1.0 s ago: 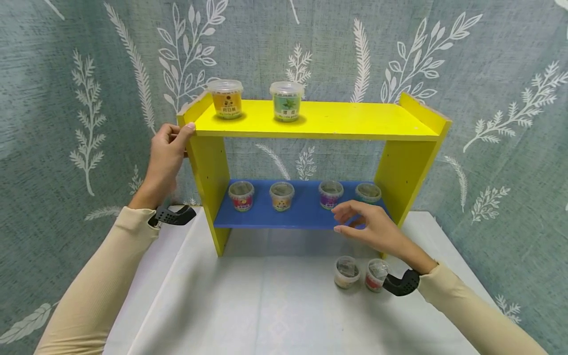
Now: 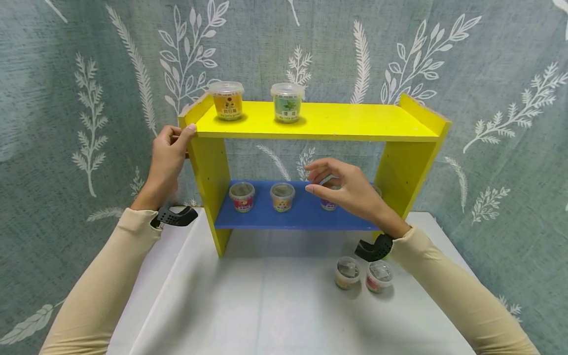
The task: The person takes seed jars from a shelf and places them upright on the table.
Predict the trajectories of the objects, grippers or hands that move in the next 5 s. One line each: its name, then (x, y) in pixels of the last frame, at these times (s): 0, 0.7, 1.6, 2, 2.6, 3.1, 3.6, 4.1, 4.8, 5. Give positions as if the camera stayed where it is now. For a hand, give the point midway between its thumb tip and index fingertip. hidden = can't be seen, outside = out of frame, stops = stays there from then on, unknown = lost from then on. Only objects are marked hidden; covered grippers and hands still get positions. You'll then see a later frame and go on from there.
seed jar with light green label: (288, 103) (288, 103) (288, 103) (287, 103) (286, 103) (290, 102) (295, 104) (300, 115) (306, 128) (308, 135)
right hand: (300, 179) (294, 135) (293, 90) (285, 88) (278, 91) (283, 89) (289, 92) (294, 103) (301, 117) (302, 123)

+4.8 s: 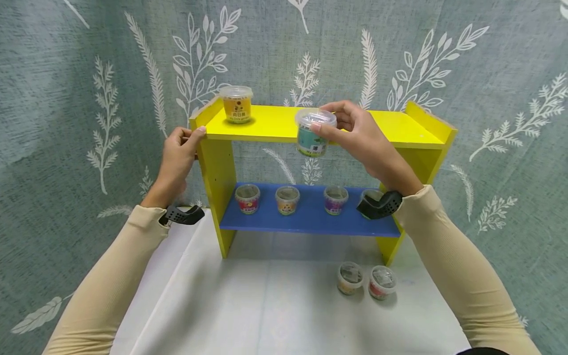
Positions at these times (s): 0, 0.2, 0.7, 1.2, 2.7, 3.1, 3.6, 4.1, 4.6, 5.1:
seed jar with light green label: (314, 132) (315, 138) (317, 163) (319, 181) (324, 224) (324, 233) (323, 242) (322, 251) (321, 257) (321, 263)
right hand: (309, 120) (310, 127) (312, 152) (314, 172) (318, 217) (317, 225) (316, 235) (315, 246) (314, 252) (313, 257)

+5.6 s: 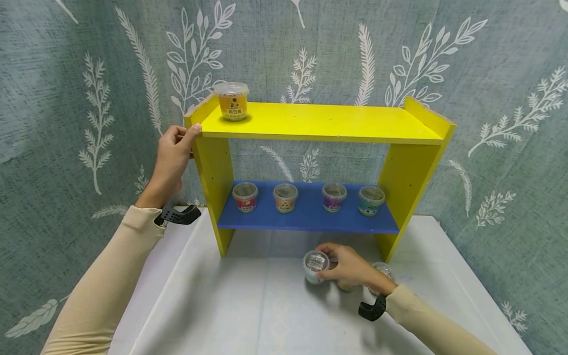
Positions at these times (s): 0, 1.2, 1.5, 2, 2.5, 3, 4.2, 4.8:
right hand: (307, 262) (305, 270) (306, 267) (307, 252) (309, 224) (302, 193) (263, 133) (249, 110)

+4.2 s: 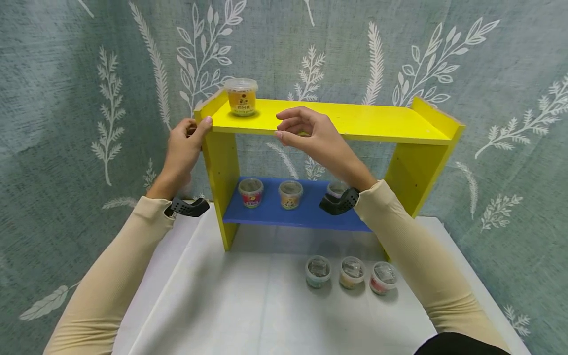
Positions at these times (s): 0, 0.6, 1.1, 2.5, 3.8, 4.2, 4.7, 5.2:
seed jar with orange-yellow label: (241, 98) (241, 98) (241, 98) (239, 98) (242, 104) (247, 112) (255, 131) (270, 154)
right hand: (271, 129) (258, 107) (248, 91) (234, 87) (236, 90) (241, 100) (250, 120) (265, 144)

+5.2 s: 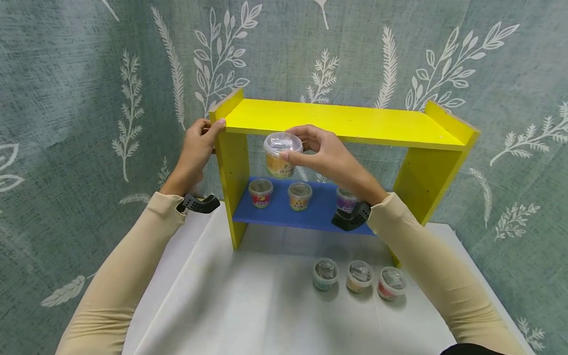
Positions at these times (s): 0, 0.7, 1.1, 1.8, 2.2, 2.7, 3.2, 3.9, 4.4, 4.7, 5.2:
seed jar with orange-yellow label: (282, 155) (294, 187) (292, 197) (293, 217) (288, 226) (285, 243) (285, 253) (290, 260) (291, 264) (290, 266) (289, 269)
right hand: (278, 145) (287, 176) (287, 190) (286, 210) (283, 221) (278, 237) (277, 247) (282, 256) (282, 260) (281, 262) (280, 265)

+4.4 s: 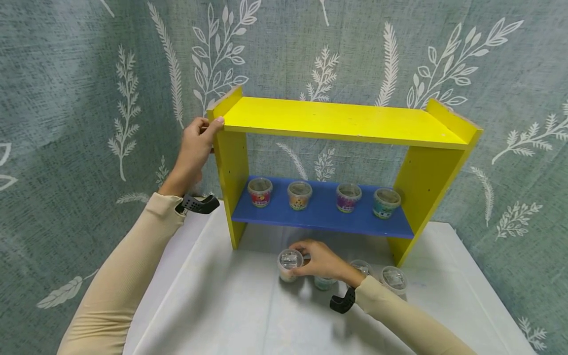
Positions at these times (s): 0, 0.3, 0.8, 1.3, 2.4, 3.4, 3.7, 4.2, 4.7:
right hand: (282, 260) (281, 262) (279, 265) (283, 258) (341, 210) (370, 192) (374, 192) (374, 192) (377, 201)

